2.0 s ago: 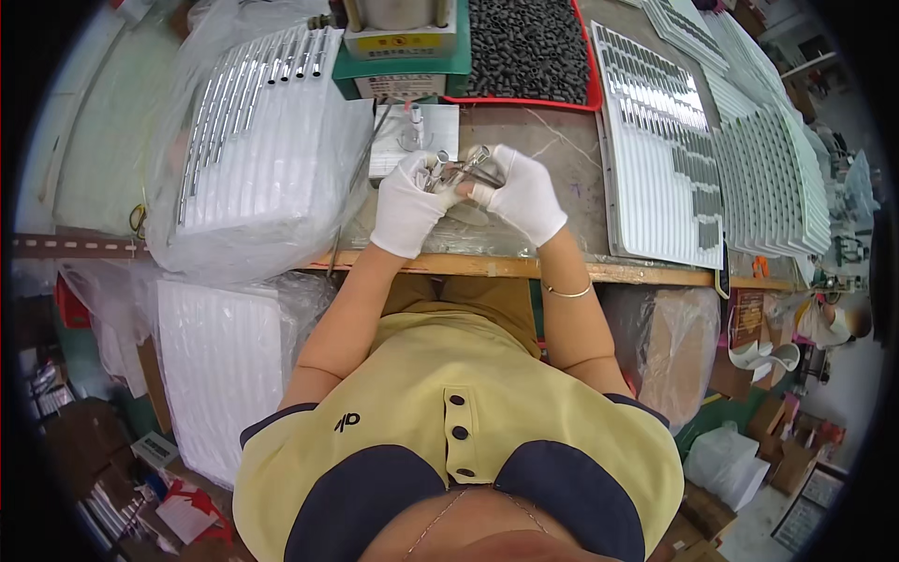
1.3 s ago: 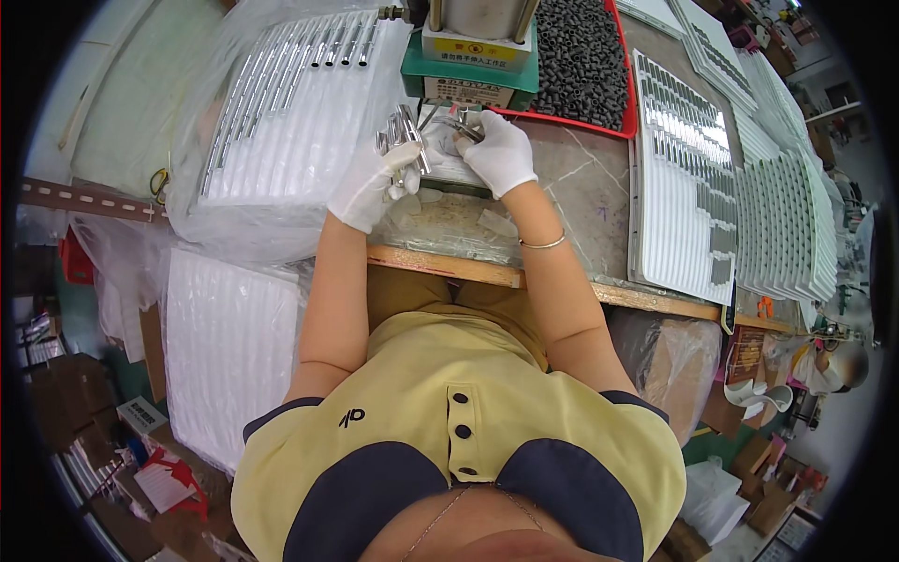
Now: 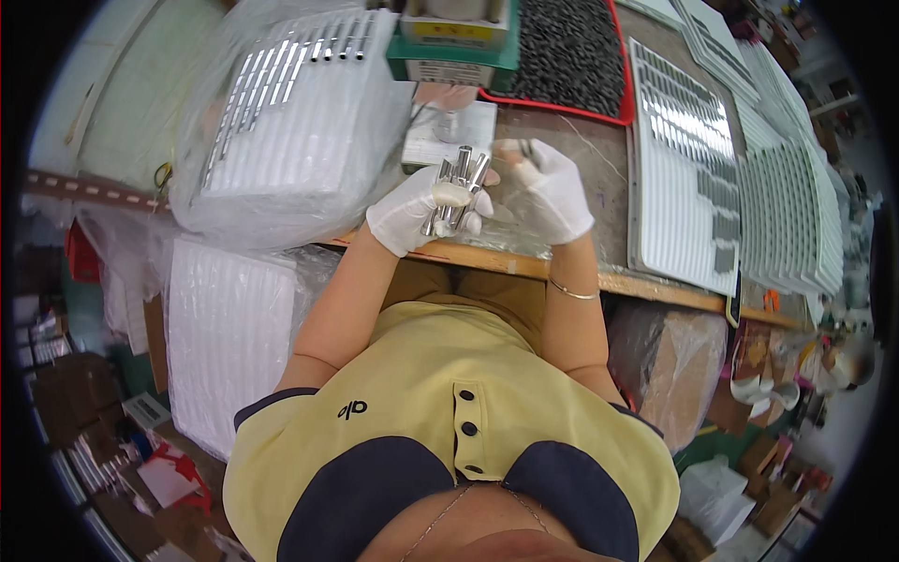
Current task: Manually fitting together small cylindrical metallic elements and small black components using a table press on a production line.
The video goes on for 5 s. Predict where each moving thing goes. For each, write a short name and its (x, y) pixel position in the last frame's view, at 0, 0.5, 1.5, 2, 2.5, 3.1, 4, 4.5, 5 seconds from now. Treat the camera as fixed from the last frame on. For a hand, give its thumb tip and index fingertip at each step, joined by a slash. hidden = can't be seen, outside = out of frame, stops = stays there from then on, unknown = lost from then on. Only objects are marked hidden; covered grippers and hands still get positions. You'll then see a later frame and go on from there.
metal tweezers: (530, 152) (601, 131) (559, 180) (719, 227) (620, 174) (524, 171) (519, 138) (535, 159) (541, 166)
bunch of shiny metal tubes: (457, 187) (478, 181) (513, 173) (536, 196) (528, 191) (459, 154) (426, 162) (465, 174) (469, 174)
shiny metal tube: hidden hidden hidden hidden (610, 179) (519, 160) (452, 166) (496, 179) (499, 178)
left hand: (475, 194)/(487, 188) (298, 94)/(278, 86) (528, 196)/(520, 177) (548, 209)/(545, 204) (547, 223)/(536, 206) (507, 186)/(475, 148) (448, 175)/(448, 171) (494, 203)/(479, 184) (498, 200)/(484, 187)
right hand: (509, 157)/(502, 157) (605, 137)/(606, 137) (582, 187)/(581, 181) (714, 227)/(725, 241) (618, 182)/(613, 188) (494, 178)/(501, 169) (500, 140)/(478, 136) (494, 161)/(509, 170) (505, 170)/(504, 167)

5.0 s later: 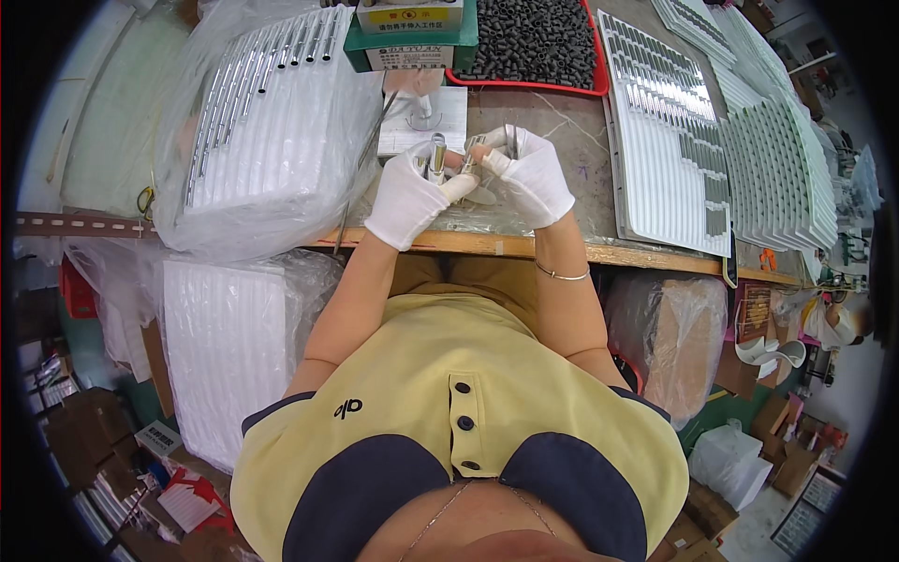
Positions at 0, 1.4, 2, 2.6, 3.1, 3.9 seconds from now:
metal tweezers: (511, 142) (524, 131) (544, 136) (533, 135) (522, 133) (497, 146)
bunch of shiny metal tubes: (440, 159) (473, 185) (234, 458) (261, 500) (159, 354) (166, 309)
left hand: (473, 181)/(457, 170) (496, 203)/(487, 195) (265, 430)/(255, 427) (285, 483)/(273, 480) (179, 331)/(172, 327) (196, 301)/(188, 296)
right hand: (475, 150)/(474, 147) (534, 123)/(502, 114) (550, 130)/(519, 124) (531, 130)/(511, 124) (524, 143)/(509, 136) (498, 155)/(486, 155)

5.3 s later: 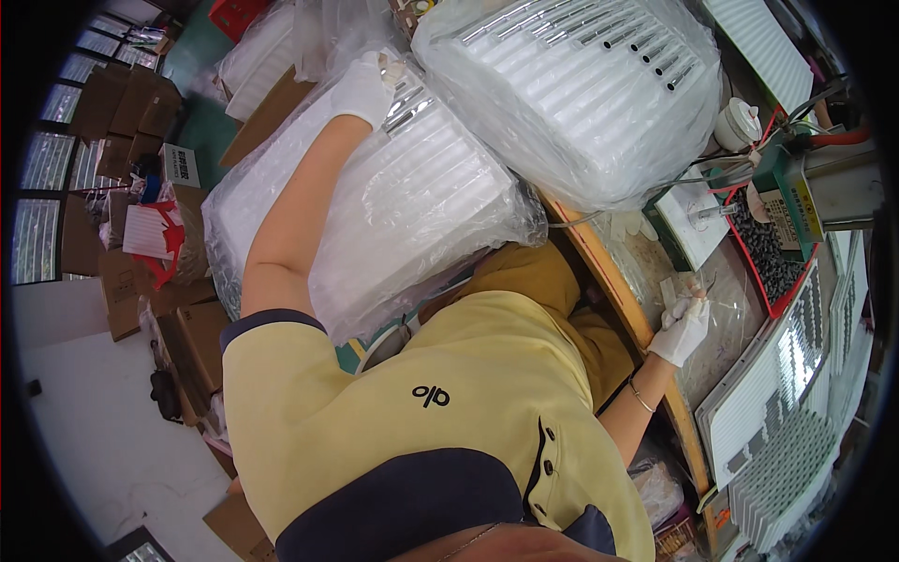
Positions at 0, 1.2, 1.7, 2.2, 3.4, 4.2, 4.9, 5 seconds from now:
metal tweezers: (707, 287) (711, 292) (721, 299) (715, 266) (719, 341) (710, 342) (711, 338) (709, 330)
bunch of shiny metal tubes: (392, 77) (392, 96) stops
shiny metal tube: hidden (407, 116) (576, 234) (634, 282) (406, 126) (402, 108) stops
left hand: (400, 66)/(380, 61) (415, 125)/(398, 117) (579, 223)/(565, 241) (630, 289)/(619, 271) (423, 140)/(395, 135) (360, 85)/(360, 79) (365, 99)/(358, 96) (362, 94)/(354, 92)
right hand: (703, 292)/(691, 282) (707, 294)/(703, 280) (751, 310)/(735, 272) (725, 273)/(708, 259) (732, 342)/(722, 322) (728, 341)/(717, 325) (728, 336)/(716, 323) (728, 327)/(713, 314)

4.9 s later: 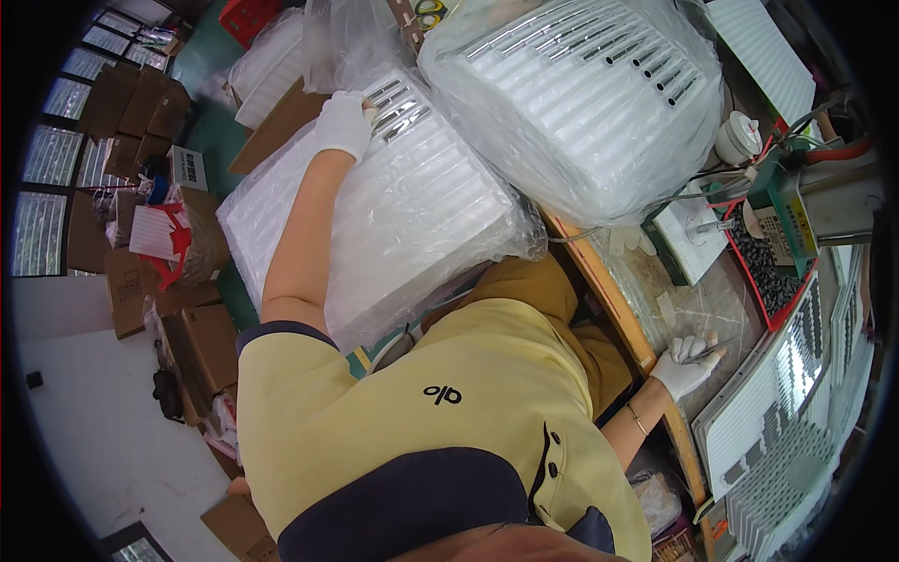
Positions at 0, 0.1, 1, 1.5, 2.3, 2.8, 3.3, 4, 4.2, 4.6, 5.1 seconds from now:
metal tweezers: (708, 351) (706, 344) (674, 297) (648, 263) (659, 291) (708, 304) (716, 317) (701, 307) (698, 309) (699, 290) (695, 285)
shiny metal tube: (386, 98) (384, 99) (562, 281) (585, 273) (601, 314) (487, 169) (386, 99) stops
left hand: (373, 112)/(366, 109) (370, 108)/(362, 105) (541, 294)/(536, 269) (560, 293)/(557, 277) (585, 336)/(579, 334) (464, 191)/(458, 178) (375, 102)/(363, 87) (398, 108)/(372, 78) (310, 126)/(277, 113) (263, 228)/(254, 232) (246, 226)/(236, 232)
right hand: (725, 349)/(714, 337) (725, 341)/(711, 329) (671, 244)/(646, 243) (665, 254)/(655, 242) (680, 277)/(675, 270) (722, 307)/(713, 301) (722, 319)/(713, 308) (710, 310)/(699, 302) (709, 309)/(698, 298) (710, 288)/(697, 284) (711, 283)/(698, 278)

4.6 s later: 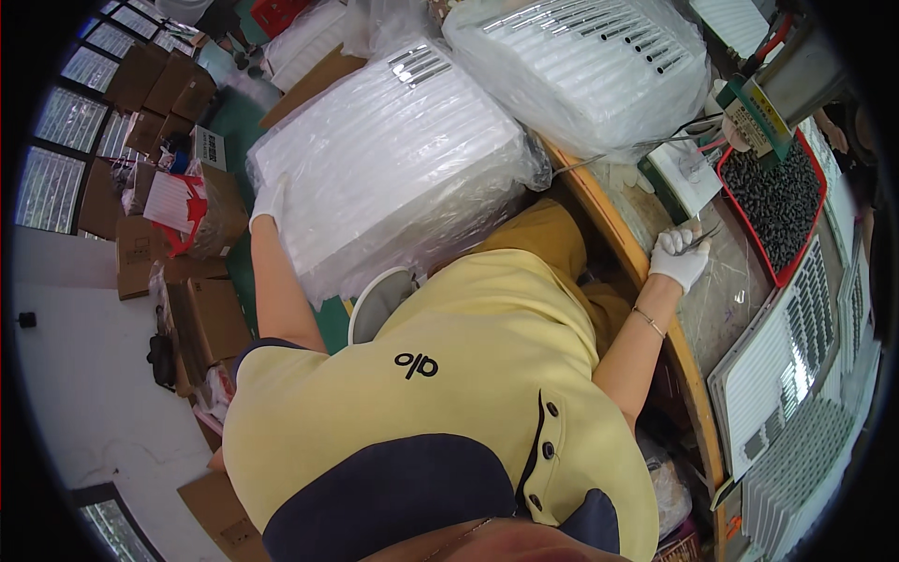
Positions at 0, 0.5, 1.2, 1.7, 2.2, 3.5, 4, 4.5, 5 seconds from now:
metal tweezers: (701, 239) (696, 234) (697, 228) (691, 240) (752, 249) (745, 324) (736, 285) (722, 243) (717, 197)
shiny metal tube: hidden hidden hidden hidden hidden (707, 267) (703, 270) (687, 220) (703, 171)
shiny metal sleeve: hidden hidden hidden hidden hidden hidden (759, 436) (719, 229) (716, 182)
left hand: (285, 175)/(275, 184) (270, 171)/(258, 181) (434, 93)/(433, 70) (507, 29)/(492, 18) (458, 32)/(452, 24) (700, 276)/(704, 269) (696, 278)/(704, 269) (692, 242)/(696, 231) (691, 169)/(700, 145)
right hand: (711, 239)/(697, 230) (712, 233)/(698, 225) (706, 233)/(692, 220) (699, 243)/(683, 229) (752, 257)/(754, 252) (746, 348)/(748, 346) (754, 434)/(754, 441) (715, 244)/(726, 238) (705, 185)/(712, 187)

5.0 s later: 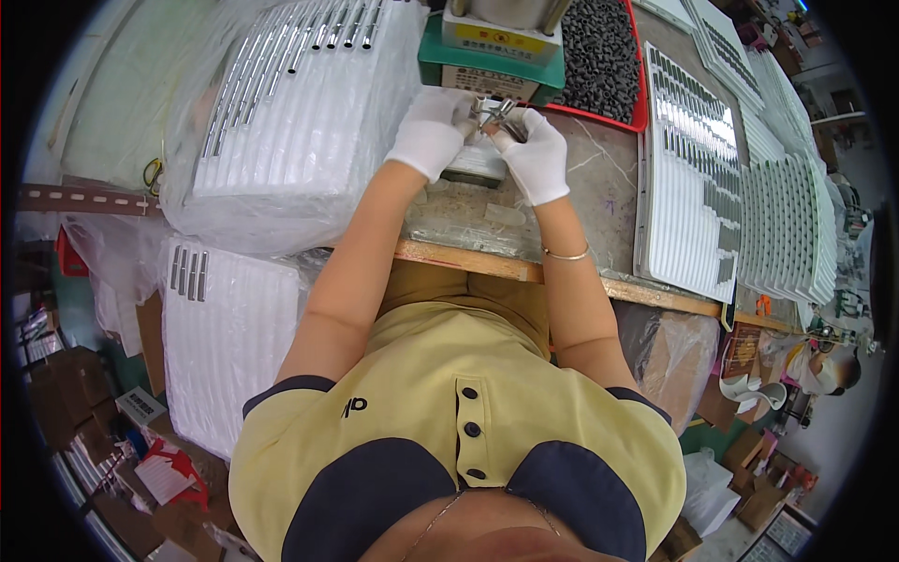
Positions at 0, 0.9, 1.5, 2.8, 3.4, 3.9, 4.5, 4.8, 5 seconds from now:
metal tweezers: (511, 128) (530, 148) (536, 174) (535, 95) (553, 105) (562, 156) (702, 185) (706, 183) (709, 181)
shiny metal tube: (478, 112) (461, 144) (486, 195) (327, 129) (466, 139) (504, 157) (520, 167) (509, 170) (524, 173)
shiny metal tube: hidden hidden hidden (356, 121) (490, 142) (523, 158) (536, 171) (528, 163) (540, 174)
left hand: (464, 124)/(455, 89) (451, 184)/(459, 171) (493, 207)/(492, 194) (361, 129)/(363, 130) (492, 154)/(484, 150) (527, 173)/(516, 161) (536, 184)/(529, 175) (534, 185)/(521, 173) (542, 192)/(526, 175)
right hand: (489, 130)/(498, 121) (497, 163)/(496, 141) (508, 180)/(504, 174) (548, 98)/(551, 100) (566, 114)/(557, 111) (582, 164)/(581, 163) (698, 189)/(710, 198) (699, 183)/(715, 191) (706, 174)/(707, 174)

